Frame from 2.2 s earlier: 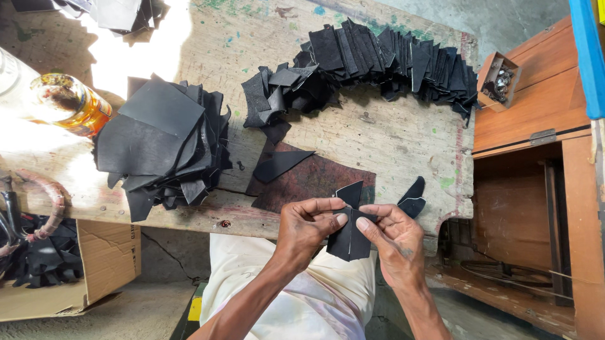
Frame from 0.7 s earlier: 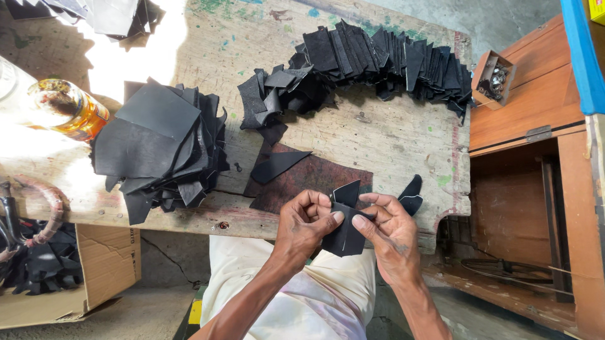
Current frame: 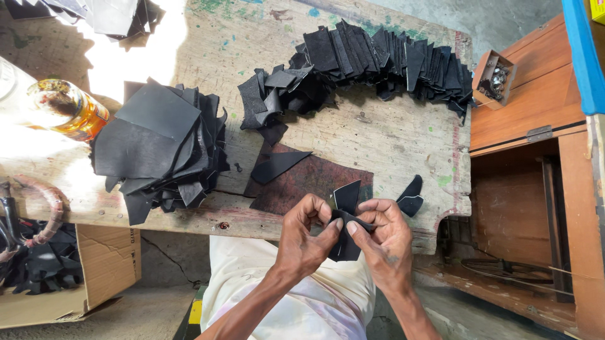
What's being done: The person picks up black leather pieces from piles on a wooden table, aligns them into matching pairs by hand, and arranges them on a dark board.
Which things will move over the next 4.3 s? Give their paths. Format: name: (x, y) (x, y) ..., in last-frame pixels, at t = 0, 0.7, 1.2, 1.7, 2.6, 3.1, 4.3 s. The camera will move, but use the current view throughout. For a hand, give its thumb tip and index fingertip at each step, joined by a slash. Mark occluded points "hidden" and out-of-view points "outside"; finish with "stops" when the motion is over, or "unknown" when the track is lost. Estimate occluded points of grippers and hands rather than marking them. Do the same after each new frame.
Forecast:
joined black leather panel: (345, 234) (344, 223) (339, 210) (334, 196) (112, 9) stops
small stack of black leather pieces: (323, 51) (323, 51) (323, 51) (323, 51) (323, 51) (323, 51) (392, 152)
left hand: (339, 222)/(328, 220) (339, 208)/(323, 200) (334, 212)/(333, 235) (326, 201)/(326, 212) outside (289, 48)/(288, 28) (372, 143)/(375, 122)
right hand: (350, 224)/(361, 206) (351, 220)/(345, 220) (344, 225)/(339, 226) unknown

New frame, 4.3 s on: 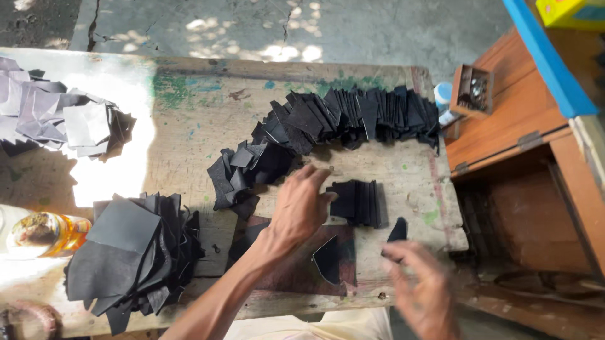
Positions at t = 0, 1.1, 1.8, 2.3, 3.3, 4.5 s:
curved black leather piece: hidden hidden (372, 219) (368, 258) (399, 249) (400, 245)
squarish black leather piece: hidden (317, 181) (327, 204) (314, 254) (282, 262) (282, 262)
left hand: (329, 201)/(328, 179) (315, 190)/(312, 170) (320, 219)/(312, 188) (307, 274)/(308, 245) (330, 215)/(341, 189) (332, 216)/(336, 210)
right hand: (381, 263)/(379, 246) (342, 214)/(346, 192) (368, 232)/(384, 203) (360, 278)/(370, 240) (390, 270)/(403, 234) (392, 271)/(402, 235)

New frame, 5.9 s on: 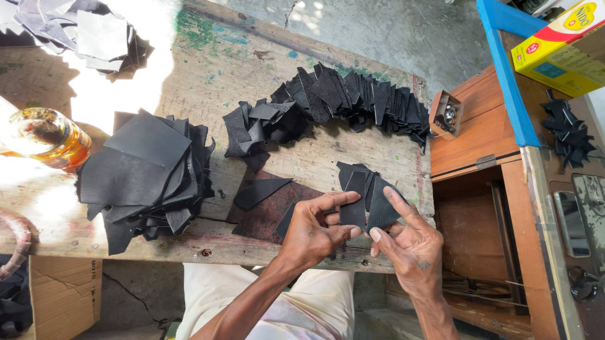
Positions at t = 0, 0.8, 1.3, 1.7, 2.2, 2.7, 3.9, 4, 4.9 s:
curved black leather piece: (383, 205) (382, 205) (377, 208) (374, 212) (373, 215) (372, 222) (366, 233) (366, 233) (355, 243)
angular black leather piece: (354, 202) (351, 203) (349, 206) (347, 209) (346, 211) (346, 218) (341, 229) (341, 228) (337, 237)
left hand: (357, 233)/(359, 197) (356, 229)/(356, 198) (353, 226)/(351, 200) (351, 226)/(351, 200) (350, 230)/(349, 203) (349, 230)/(348, 205) (347, 233)/(347, 212) (349, 233)/(347, 213) (342, 228)/(344, 215)
right hand: (375, 232)/(387, 191) (370, 231)/(385, 191) (366, 234)/(378, 194) (361, 236)/(366, 205) (358, 237)/(365, 207) (359, 239)/(364, 213) (353, 242)/(359, 222) (352, 243)/(358, 223) (358, 229)/(369, 222)

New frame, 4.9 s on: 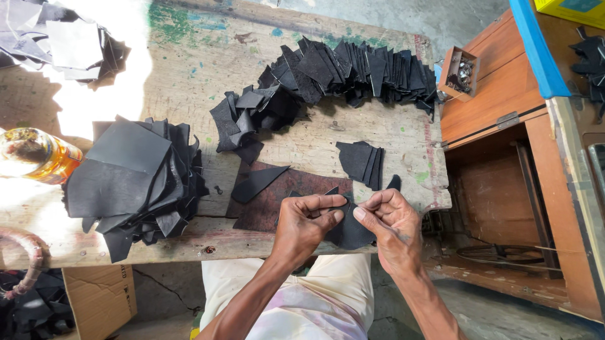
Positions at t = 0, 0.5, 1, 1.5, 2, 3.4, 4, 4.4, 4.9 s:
curved black leather piece: (357, 229) (357, 231) (356, 232) (352, 231) (350, 229) (348, 230) (350, 233) (345, 236) (344, 219)
angular black leather piece: (337, 225) (336, 226) (335, 227) (331, 229) (327, 226) (325, 229) (327, 234) (329, 237) (325, 226)
left hand: (342, 216)/(343, 201) (343, 217)/(344, 202) (342, 217)/(343, 204) (341, 213)/(338, 200) (337, 206)/(331, 198) (337, 210)/(330, 200) (338, 213)/(335, 198) (339, 214)/(335, 199) (333, 209)/(325, 192)
right hand: (359, 214)/(370, 206) (360, 214)/(372, 207) (358, 214)/(372, 207) (356, 213)/(369, 207) (353, 213)/(365, 206) (351, 212)/(362, 197) (352, 213)/(360, 190) (347, 213)/(361, 190) (342, 211)/(342, 214)

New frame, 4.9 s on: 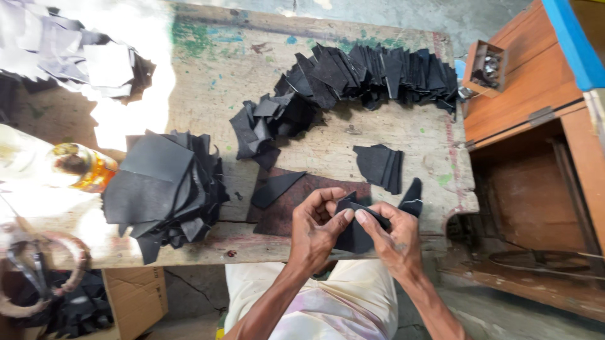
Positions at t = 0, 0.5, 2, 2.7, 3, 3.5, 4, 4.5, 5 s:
curved black leather piece: (365, 225) (356, 202) (145, 84) stops
angular black leather piece: (346, 231) (329, 205) (119, 75) stops
squarish black leather piece: hidden hidden (334, 224) (317, 220) (325, 202) (383, 199) stops
rounded black leather piece: hidden hidden (389, 170) (284, 173) (290, 187) (334, 194) (348, 198) stops
left hand: (352, 214)/(345, 198) (331, 198)/(321, 183) (363, 176)/(366, 164) (295, 179)/(297, 164) (305, 195)/(297, 184) (343, 214)/(341, 187) (355, 217)/(356, 186) stops
right hand: (362, 216)/(362, 220) (344, 223)/(338, 205) (390, 182)/(397, 164) (331, 217)/(318, 196) (338, 218)/(335, 201) (379, 202)/(375, 188) (379, 211)/(382, 187) (374, 217)/(382, 183) (369, 220)/(378, 183)

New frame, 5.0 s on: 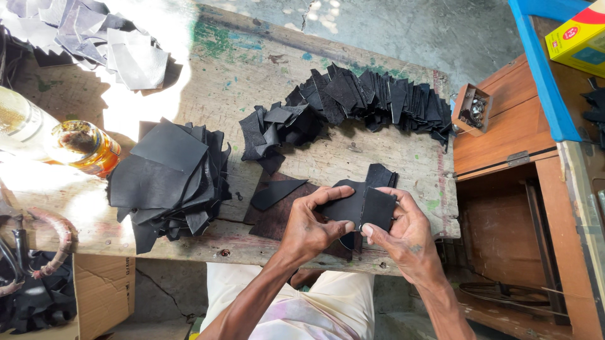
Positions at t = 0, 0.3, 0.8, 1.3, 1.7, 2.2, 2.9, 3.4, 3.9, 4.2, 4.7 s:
squarish black leather piece: (379, 210) (377, 211) (375, 215) (375, 217) (371, 219) (365, 236) (358, 238) (357, 240) (361, 243) (360, 245) (354, 245)
rounded black leather piece: (343, 203) (341, 204) (341, 205) (341, 208) (339, 211) (333, 231) (329, 232) (327, 233) (330, 240) (329, 241) (326, 243)
left hand: (352, 228)/(353, 193) (353, 228)/(350, 192) (353, 228)/(350, 193) (351, 222)/(350, 199) (349, 224)/(349, 201) (344, 225)/(351, 204) (340, 230)/(344, 215) (338, 233)/(342, 217) (342, 225)/(340, 213) (339, 226)/(336, 213) (337, 229)/(335, 218)
right hand: (365, 228)/(375, 192) (362, 225)/(378, 187) (364, 231)/(368, 205) (365, 228)/(368, 205) (360, 228)/(366, 205) (361, 232)/(361, 212) (357, 232)/(358, 215) (355, 234)/(358, 217) (356, 230)/(357, 218) (354, 231)/(356, 219) (349, 234)/(351, 224)

